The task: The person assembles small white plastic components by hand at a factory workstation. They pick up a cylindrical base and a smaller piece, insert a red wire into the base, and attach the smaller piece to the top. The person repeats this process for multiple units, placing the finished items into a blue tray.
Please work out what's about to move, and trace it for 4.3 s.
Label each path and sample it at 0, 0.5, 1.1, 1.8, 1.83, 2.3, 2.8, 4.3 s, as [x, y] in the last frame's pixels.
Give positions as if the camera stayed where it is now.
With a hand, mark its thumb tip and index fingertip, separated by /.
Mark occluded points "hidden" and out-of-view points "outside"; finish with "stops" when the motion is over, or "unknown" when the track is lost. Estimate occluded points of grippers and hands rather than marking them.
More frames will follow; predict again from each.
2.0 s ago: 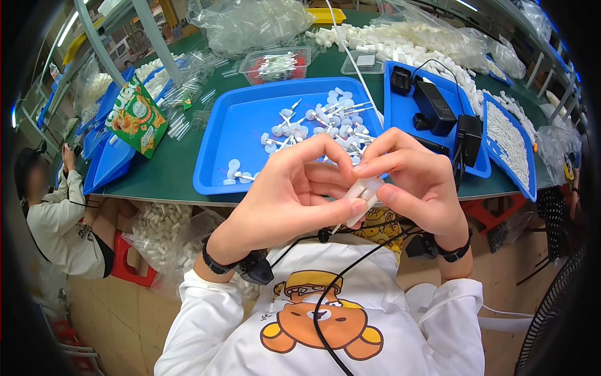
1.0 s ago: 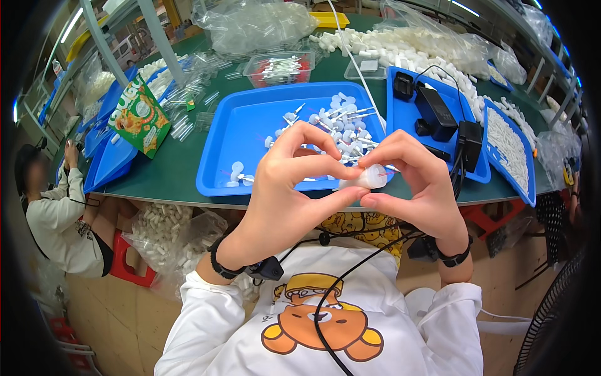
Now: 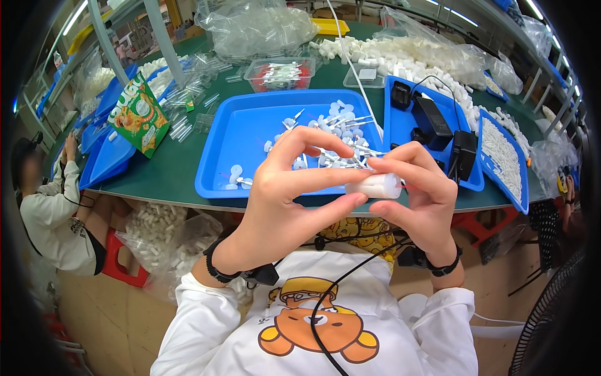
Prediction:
white plastic cylinder with cap and red wire: [377, 186] [461, 145] [327, 51] [262, 109] [256, 108] [209, 126] [214, 93] [423, 243]
left hand: [350, 201]/[363, 173] [321, 168]/[328, 143] [203, 108]/[207, 105] [175, 105]/[181, 109] [170, 104]/[177, 108] [127, 107]/[138, 108] [176, 103]/[178, 98] [371, 257]/[382, 221]
right hand: [367, 208]/[373, 165] [469, 138]/[470, 134] [315, 47]/[327, 48] [246, 113]/[251, 107] [237, 114]/[242, 108] [196, 131]/[203, 124] [199, 95]/[204, 89] [418, 261]/[430, 230]

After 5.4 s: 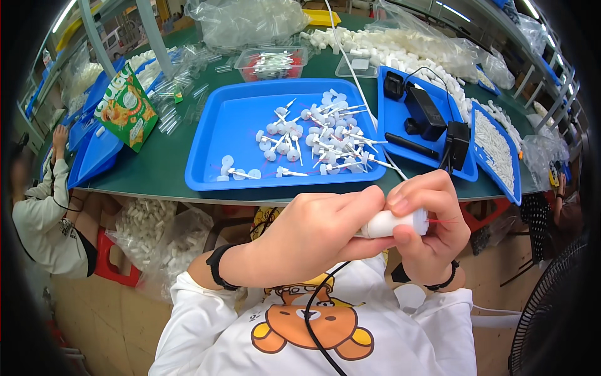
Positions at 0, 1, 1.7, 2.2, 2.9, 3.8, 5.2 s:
white plastic cylinder with cap and red wire: [393, 224] [366, 211] [354, 204] [363, 202] [355, 205] [356, 231] [369, 222]
left hand: [379, 243]/[368, 217] [364, 228]/[359, 194] [364, 222]/[345, 203] [373, 218]/[367, 203] [355, 172]/[375, 214] [370, 197]/[381, 208] [378, 211]/[404, 219]
right hand: [372, 237]/[393, 206] [361, 220]/[353, 192] [366, 209]/[335, 172] [413, 189]/[351, 130] [403, 178]/[340, 160] [372, 204]/[308, 213] [387, 220]/[343, 189]

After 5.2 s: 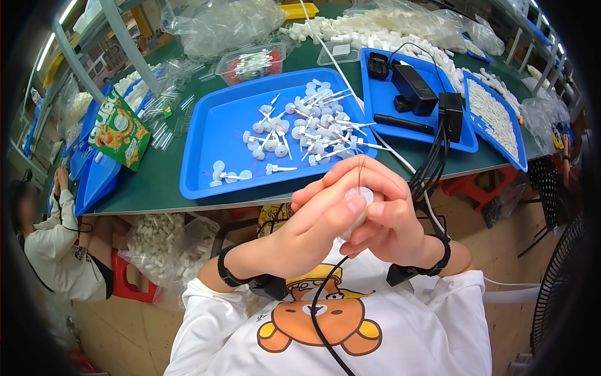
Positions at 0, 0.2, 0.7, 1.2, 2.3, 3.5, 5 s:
white plastic cylinder with cap and red wire: [356, 209] [351, 214] [347, 219] [345, 221] [358, 202] [324, 197] [140, 232]
left hand: [363, 195]/[394, 201] [356, 185]/[392, 194] [351, 184]/[384, 179] [355, 191]/[385, 177] [351, 178]/[374, 188] [351, 191]/[379, 182] [125, 222]/[134, 220]
right hand: [372, 204]/[327, 177] [367, 193]/[322, 176] [355, 185]/[304, 212] [342, 197]/[314, 199] [412, 126]/[325, 146] [394, 137]/[323, 150] [453, 117]/[361, 120]

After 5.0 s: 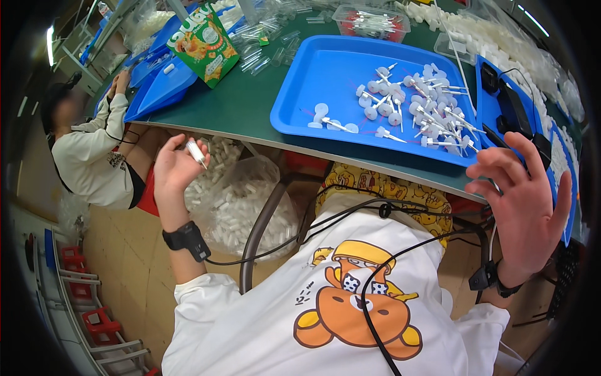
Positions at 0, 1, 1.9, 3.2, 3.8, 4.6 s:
left hand: [182, 136]/[193, 137] [184, 79]/[201, 88] [312, 10]/[332, 30] [295, 25]/[314, 48] [334, 42]/[345, 64] [405, 80]/[400, 53]
right hand: [567, 168]/[504, 129] [537, 206]/[495, 155] [405, 68]/[390, 66] [559, 140]/[563, 142] [544, 133]/[545, 134] [553, 115]/[553, 109]

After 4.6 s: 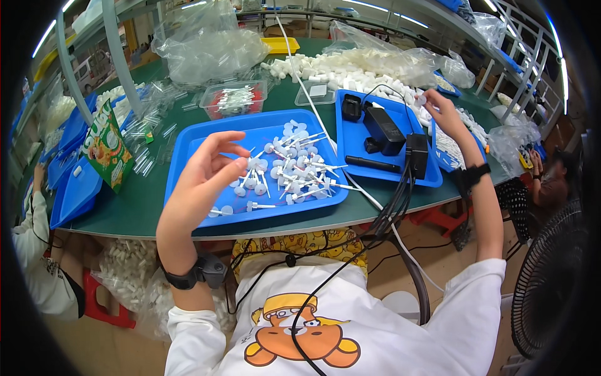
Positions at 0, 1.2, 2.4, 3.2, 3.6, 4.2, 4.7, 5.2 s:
white plastic cylinder: [422, 100] [320, 214] [331, 234] [344, 252] [344, 249] [344, 249] [333, 225] [340, 228]
round cap with white stem and red wire: hidden [379, 210] [371, 253] [359, 239] [354, 234] [350, 233] [347, 213] [352, 217]
left hand: [245, 164]/[242, 136] [317, 234]/[318, 184] [327, 236]/[339, 207] [338, 255]/[350, 223] [339, 247]/[331, 213] [337, 251]/[334, 220] [337, 236]/[328, 214] [334, 230]/[335, 217]
right hand: [425, 105]/[424, 100] [368, 229]/[363, 211] [353, 273]/[351, 244] [343, 259]/[342, 227] [357, 241]/[344, 225] [357, 242]/[338, 225] [359, 222]/[341, 202] [345, 239]/[343, 205]

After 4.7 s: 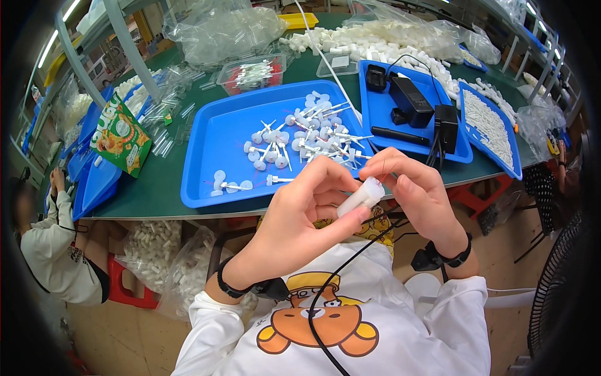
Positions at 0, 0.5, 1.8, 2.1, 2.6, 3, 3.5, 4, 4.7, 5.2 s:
white plastic cylinder: [358, 200] [365, 204] [376, 201] [383, 188] [415, 182] [401, 203] [398, 191] [394, 214] [418, 211] [394, 234]
round cap with white stem and red wire: [373, 188] [378, 192] [386, 197] [403, 174] [435, 164] [425, 190] [422, 184] [418, 200] [450, 198] [426, 228]
small clear plastic tube: hidden hidden hidden hidden hidden [160, 137] hidden hidden [338, 230] [359, 241]
left hand: [362, 214]/[352, 188] [357, 206]/[360, 192] [366, 213]/[361, 199] [316, 182]/[309, 129] [124, 117]/[128, 114] [166, 141]/[159, 138] [162, 155]/[158, 146] [192, 167]/[202, 142] [352, 250]/[357, 207] [369, 261]/[370, 226]
right hand: [385, 198]/[366, 175] [370, 217]/[368, 178] [370, 230]/[365, 190] [390, 197]/[383, 171] [427, 177]/[414, 163] [407, 215]/[409, 192] [398, 208]/[405, 184] [395, 229]/[393, 202] [424, 225]/[421, 192] [388, 249]/[398, 221]

